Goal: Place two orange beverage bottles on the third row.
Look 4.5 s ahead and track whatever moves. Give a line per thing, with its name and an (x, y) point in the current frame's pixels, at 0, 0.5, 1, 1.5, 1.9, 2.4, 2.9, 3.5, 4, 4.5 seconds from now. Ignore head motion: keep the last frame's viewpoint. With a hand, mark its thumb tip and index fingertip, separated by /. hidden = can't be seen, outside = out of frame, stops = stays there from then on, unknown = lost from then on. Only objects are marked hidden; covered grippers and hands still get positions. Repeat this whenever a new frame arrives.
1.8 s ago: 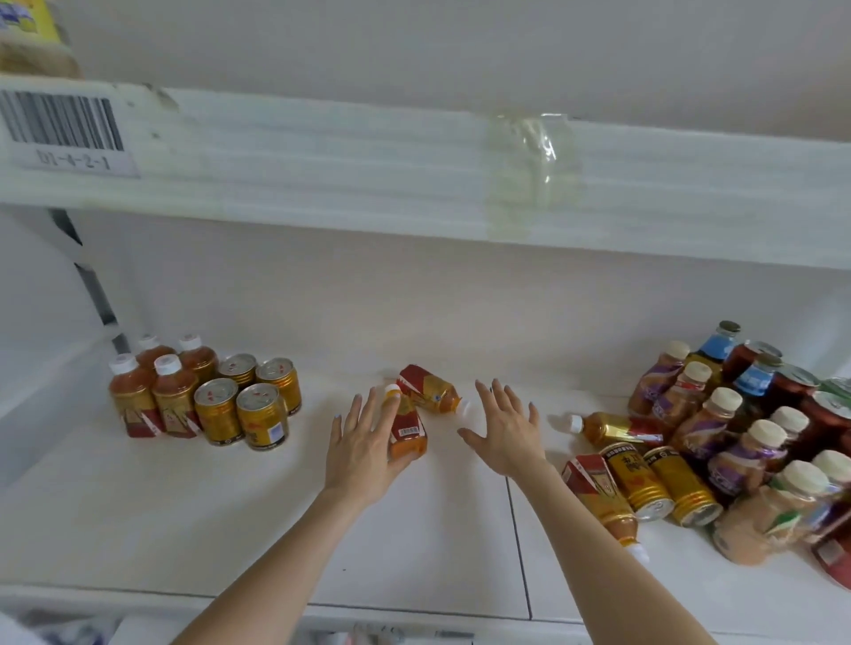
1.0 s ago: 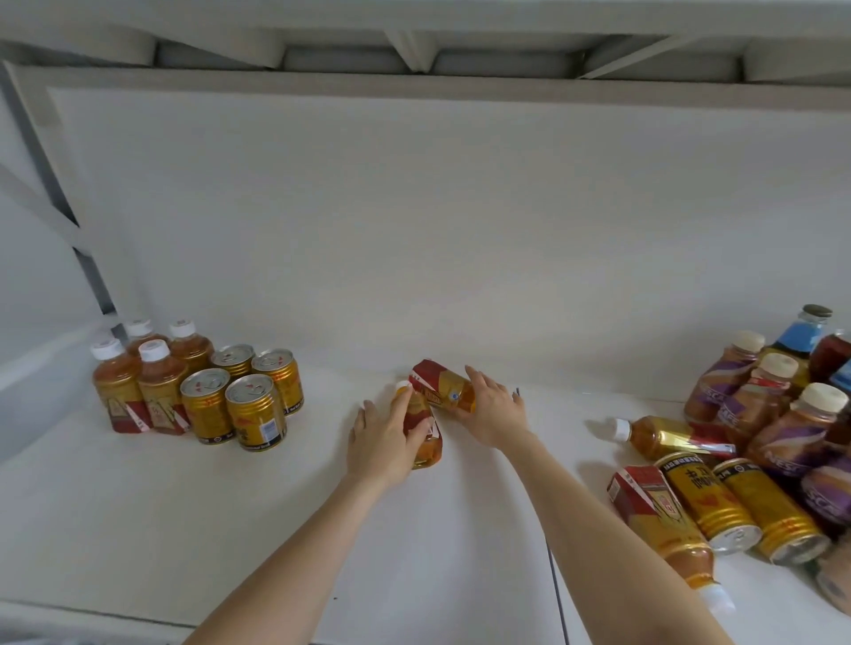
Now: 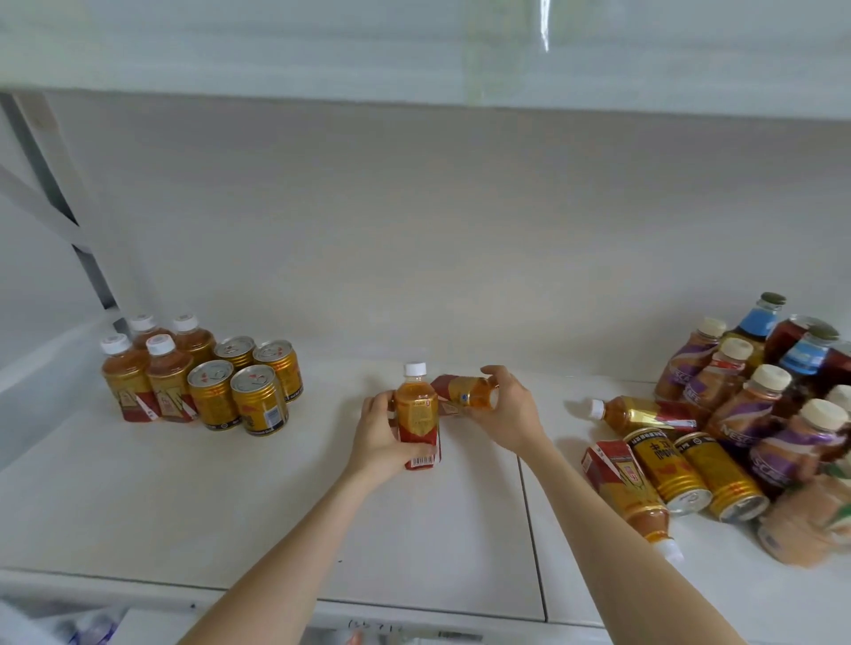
orange beverage bottle: (418, 416) (412, 447) (413, 453) (394, 468) (339, 466) (257, 467) (145, 445) (90, 434) (108, 414) (117, 410)
orange beverage bottle: (465, 392) (483, 429) (482, 436) (472, 459) (421, 478) (328, 471) (211, 451) (150, 436) (159, 415) (159, 412)
left hand: (435, 450)/(405, 397) (422, 481)/(399, 417) (423, 481)/(405, 434) (404, 495)/(387, 442) (344, 494)/(336, 437) (258, 494)/(260, 428) (138, 469)/(152, 406) (81, 458)/(93, 409) (101, 436)/(97, 399) (106, 433)/(106, 400)
right hand: (459, 406)/(483, 371) (471, 424)/(494, 384) (469, 459)/(487, 424) (458, 484)/(477, 440) (404, 504)/(432, 458) (306, 492)/(344, 443) (182, 470)/(229, 426) (114, 456)/(172, 412) (130, 433)/(178, 403) (133, 430)/(173, 398)

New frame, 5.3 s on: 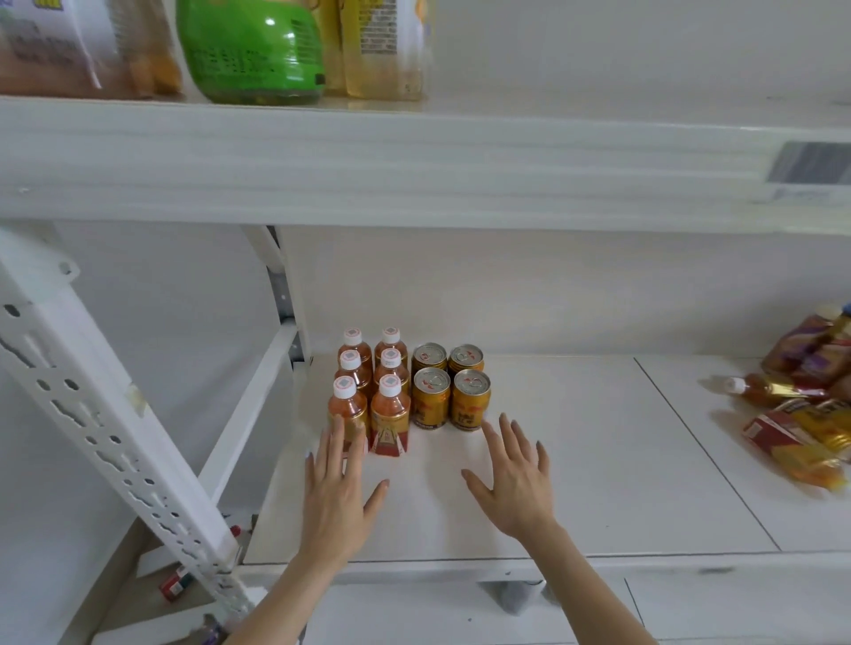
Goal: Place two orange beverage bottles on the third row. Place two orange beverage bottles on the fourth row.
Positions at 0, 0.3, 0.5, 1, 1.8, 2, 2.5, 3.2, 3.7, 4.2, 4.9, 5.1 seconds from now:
orange beverage bottle: (794, 450) (794, 450) (794, 450) (794, 450) (794, 450) (794, 450) (785, 462) (786, 453) (779, 451) (754, 447) (751, 463) (745, 471)
orange beverage bottle: (774, 390) (774, 390) (774, 390) (774, 390) (774, 390) (774, 390) (774, 390) (759, 386) (780, 368) (809, 370) (837, 428) (814, 458)
left hand: (388, 480)/(358, 425) (462, 501)/(439, 446) (510, 503)/(486, 446) (613, 489)/(593, 431) (789, 489)/(768, 433) (814, 485)/(801, 424) (808, 491)/(816, 434) (813, 474)/(816, 427) (811, 473)/(800, 422) (791, 467)/(761, 421) (792, 460)/(749, 433) (785, 469)/(745, 441)
right hand: (465, 464)/(487, 417) (538, 488)/(554, 434) (587, 496)/(600, 439) (692, 494)/(709, 440) outside outside (824, 394)/(822, 355) (775, 392)/(758, 372) (789, 380)/(785, 353) (816, 381)/(811, 348) outside/(844, 411) (833, 476)/(821, 441)

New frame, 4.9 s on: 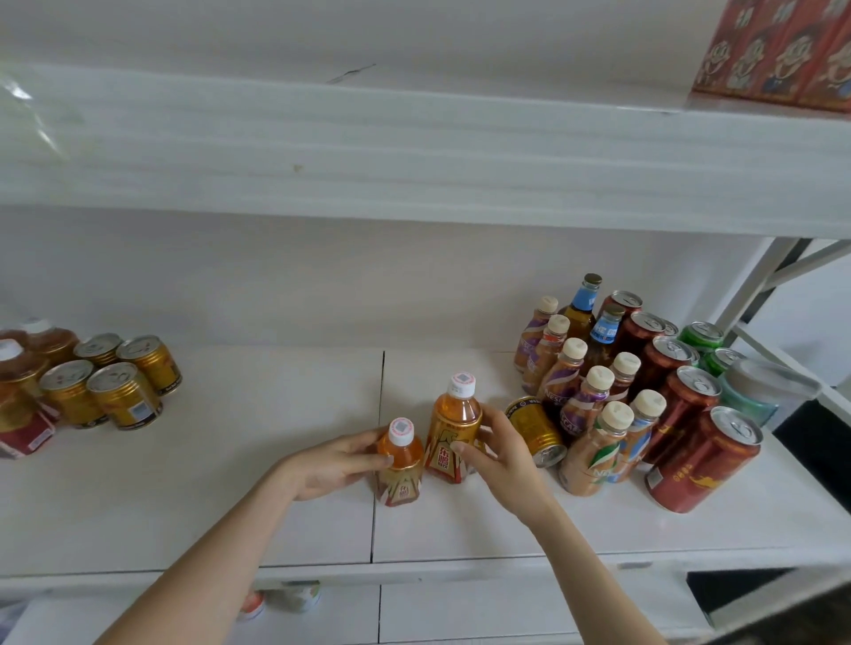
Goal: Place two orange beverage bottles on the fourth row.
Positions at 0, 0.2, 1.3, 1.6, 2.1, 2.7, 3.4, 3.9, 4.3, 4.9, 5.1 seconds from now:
orange beverage bottle: (400, 464) (380, 474) (389, 476) (366, 477) (264, 484) (135, 490) outside outside outside outside outside
orange beverage bottle: (453, 428) (435, 460) (438, 474) (428, 476) (335, 485) (207, 489) (17, 480) outside outside outside outside
left hand: (395, 463)/(401, 433) (373, 474)/(382, 441) (388, 505)/(389, 459) (365, 507)/(366, 460) (256, 517)/(272, 463) (136, 517)/(146, 464) outside outside outside outside outside
right hand: (455, 446)/(464, 411) (441, 479)/(444, 442) (436, 501)/(443, 451) (424, 499)/(432, 451) (336, 512)/(346, 461) (207, 514)/(220, 464) (7, 502)/(45, 450) outside/(2, 437) outside outside/(29, 424) outside/(59, 436)

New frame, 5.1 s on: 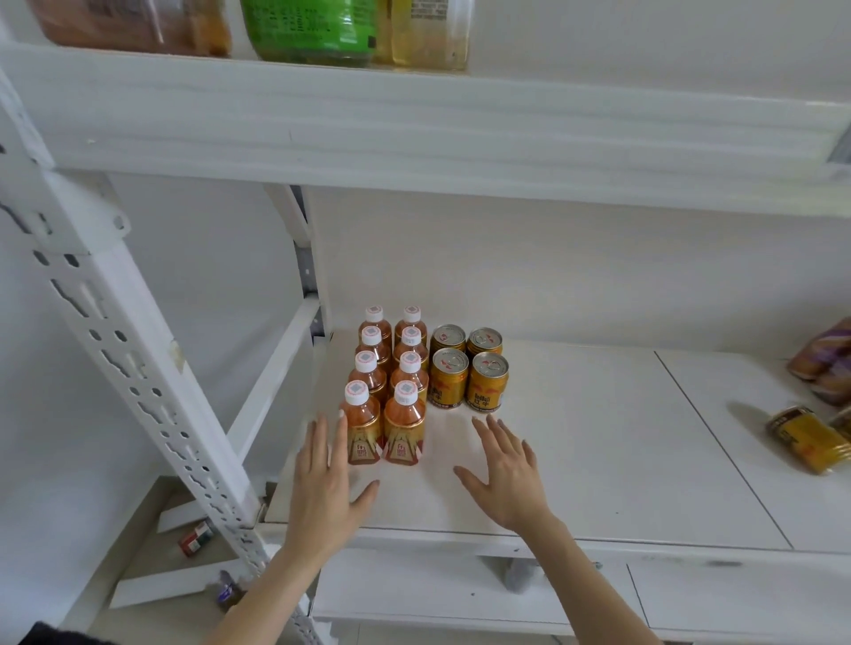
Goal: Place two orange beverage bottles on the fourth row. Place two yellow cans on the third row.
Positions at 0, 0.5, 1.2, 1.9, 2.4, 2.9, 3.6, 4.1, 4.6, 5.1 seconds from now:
yellow can: (810, 440) (810, 440) (810, 440) (762, 442) (735, 446) (739, 452) (736, 450) (731, 447) (738, 457) (716, 463)
left hand: (383, 479)/(341, 412) (495, 519)/(474, 449) (718, 502)/(692, 438) outside/(810, 412) (831, 461)/(786, 412) (832, 466)/(793, 418) (811, 422)/(794, 441) (839, 479)/(786, 432) (842, 488)/(795, 443) (821, 496)/(763, 447)
right hand: (457, 460)/(477, 415) (585, 509)/(600, 451) (810, 510)/(831, 456) outside outside outside outside outside outside outside

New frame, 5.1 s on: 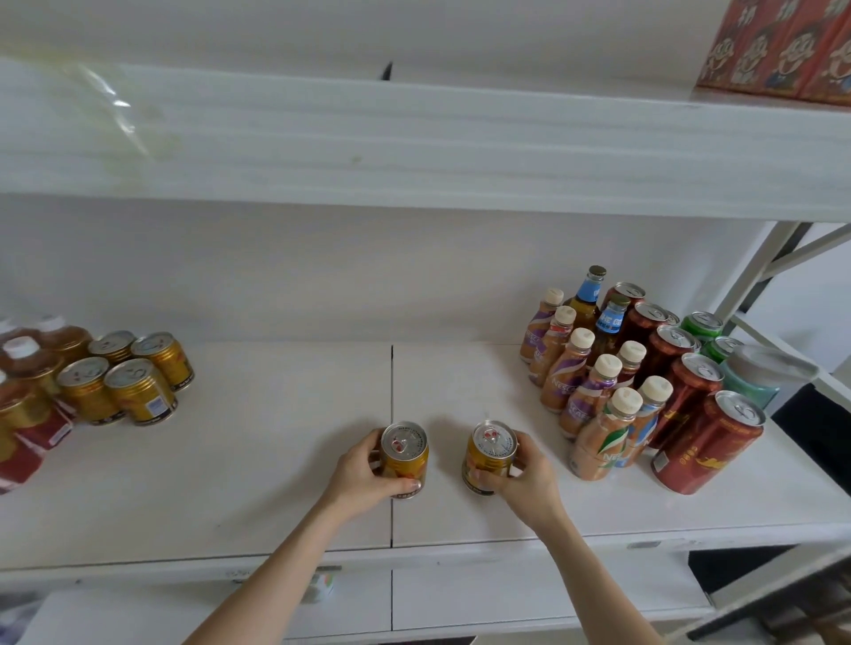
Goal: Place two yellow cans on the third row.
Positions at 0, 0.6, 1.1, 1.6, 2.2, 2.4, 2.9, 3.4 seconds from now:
yellow can: (404, 457) (279, 473) (177, 486) (40, 473) (14, 468) (4, 468) (15, 441) (31, 428)
yellow can: (489, 456) (384, 471) (289, 475) (171, 472) (121, 462) (125, 462) (124, 439) (118, 426)
left hand: (417, 487)/(401, 439) (298, 502)/(294, 446) (206, 513)/(202, 457) (80, 501)/(91, 443) (57, 497)/(65, 447) (50, 495)/(39, 482) (62, 462)/(36, 479) (65, 450)/(54, 440)
right hand: (471, 481)/(493, 439) (364, 492)/(395, 450) (270, 502)/(303, 451) (148, 498)/(192, 451) (91, 485)/(149, 437) (103, 487)/(158, 444) (107, 461)/(161, 426) (101, 447)/(151, 414)

